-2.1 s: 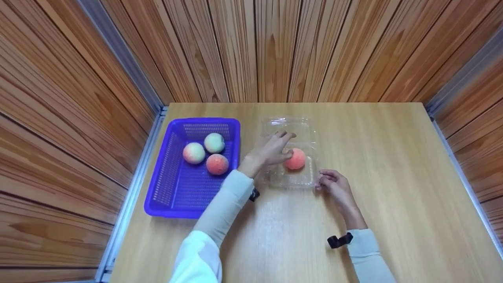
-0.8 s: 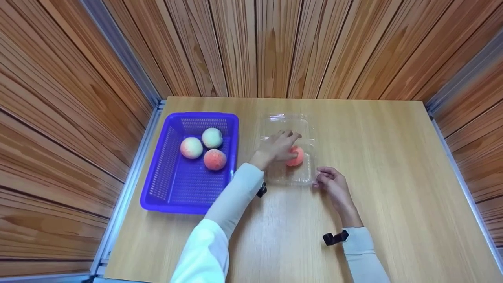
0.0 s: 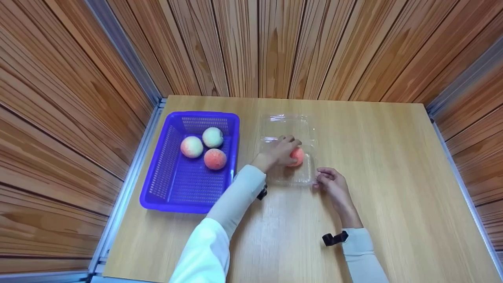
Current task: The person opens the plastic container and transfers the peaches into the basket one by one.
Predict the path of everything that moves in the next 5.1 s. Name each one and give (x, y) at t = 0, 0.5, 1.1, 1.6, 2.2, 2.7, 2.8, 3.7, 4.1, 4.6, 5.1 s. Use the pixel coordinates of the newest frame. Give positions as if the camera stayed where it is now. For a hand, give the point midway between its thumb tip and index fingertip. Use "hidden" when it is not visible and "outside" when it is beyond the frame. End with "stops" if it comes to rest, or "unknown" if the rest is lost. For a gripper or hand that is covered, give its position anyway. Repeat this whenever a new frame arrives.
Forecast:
left hand: (304, 153) (305, 155) (304, 159) (305, 162) (303, 164) (304, 164) (304, 164) (301, 165) (302, 162) (300, 155) (299, 154)

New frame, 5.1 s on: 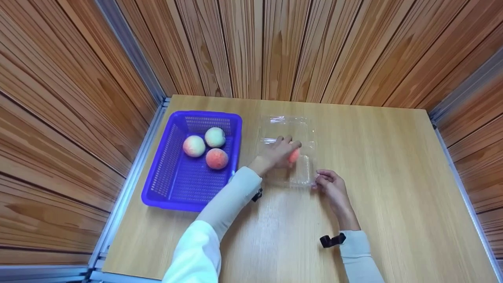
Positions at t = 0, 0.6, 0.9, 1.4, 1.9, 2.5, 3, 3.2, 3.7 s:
red-orange peach: (289, 155) (288, 152) (287, 151) (284, 147) (278, 144) (267, 133) (251, 129) (245, 127) (231, 124)
left hand: (300, 156) (299, 153) (298, 153) (294, 149) (288, 145) (278, 136) (262, 130) (256, 128) (242, 125)

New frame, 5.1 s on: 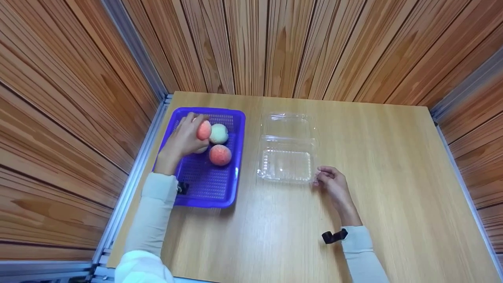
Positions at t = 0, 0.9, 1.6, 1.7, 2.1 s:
red-orange peach: (201, 130) (192, 139) (194, 151) stops
left hand: (211, 130) (204, 140) (205, 151) (205, 152) (206, 157)

